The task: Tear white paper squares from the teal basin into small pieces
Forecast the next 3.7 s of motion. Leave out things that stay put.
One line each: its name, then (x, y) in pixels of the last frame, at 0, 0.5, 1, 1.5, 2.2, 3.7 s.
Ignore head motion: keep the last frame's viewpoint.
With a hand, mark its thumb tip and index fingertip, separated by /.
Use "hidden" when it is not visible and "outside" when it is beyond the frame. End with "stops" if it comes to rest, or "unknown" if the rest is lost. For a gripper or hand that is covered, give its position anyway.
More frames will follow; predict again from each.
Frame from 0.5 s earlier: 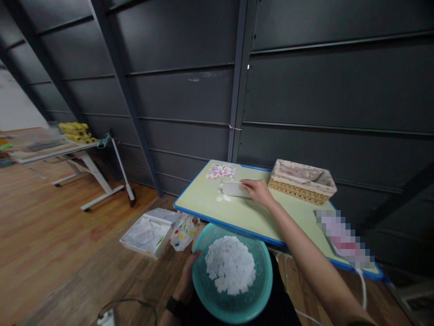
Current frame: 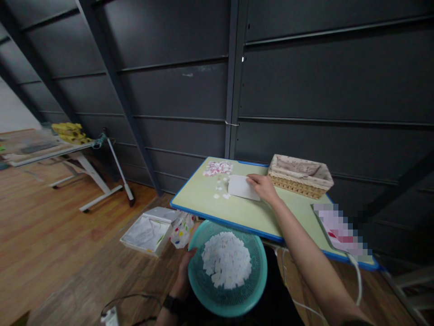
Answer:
teal basin of white paper pieces: (227, 268) (217, 261) (214, 257) (218, 267) stops
white plastic scraper card: (243, 187) (242, 190) (242, 188) (243, 191) (241, 191) (259, 192)
left hand: (198, 250)/(200, 252) (189, 249)/(191, 249) (187, 246)/(188, 248) (190, 248)/(192, 253) (191, 248)/(196, 245) (192, 249)/(195, 247)
right hand: (249, 180)/(245, 180) (248, 180)/(244, 180) (248, 178)/(244, 178) (249, 180)/(245, 181) (247, 181)/(242, 182) (267, 183)/(263, 182)

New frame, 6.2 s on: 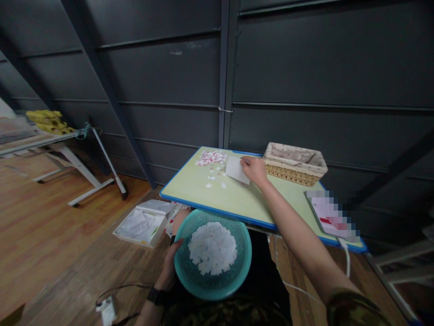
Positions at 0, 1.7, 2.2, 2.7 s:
teal basin of white paper pieces: (213, 254) (214, 254) (214, 254) (225, 270)
white plastic scraper card: (237, 169) (230, 181) stops
left hand: (183, 241)/(186, 243) (183, 239)/(187, 236) (183, 239)/(186, 238) (193, 263)/(202, 261)
right hand: (243, 163)/(239, 161) (235, 169)/(232, 169) stops

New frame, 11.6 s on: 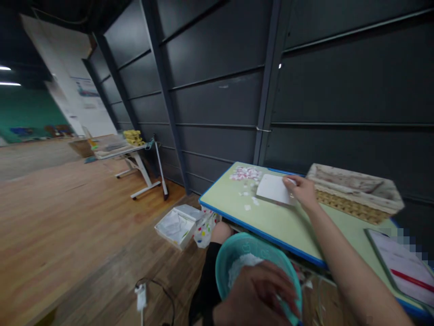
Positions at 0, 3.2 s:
teal basin of white paper pieces: (254, 267) (241, 266)
white plastic scraper card: (274, 189) (263, 210)
small white paper scrap: (256, 202) (245, 227)
left hand: outside/(279, 298) (217, 256)/(221, 257)
right hand: (283, 179)/(283, 179) (268, 200)/(264, 199)

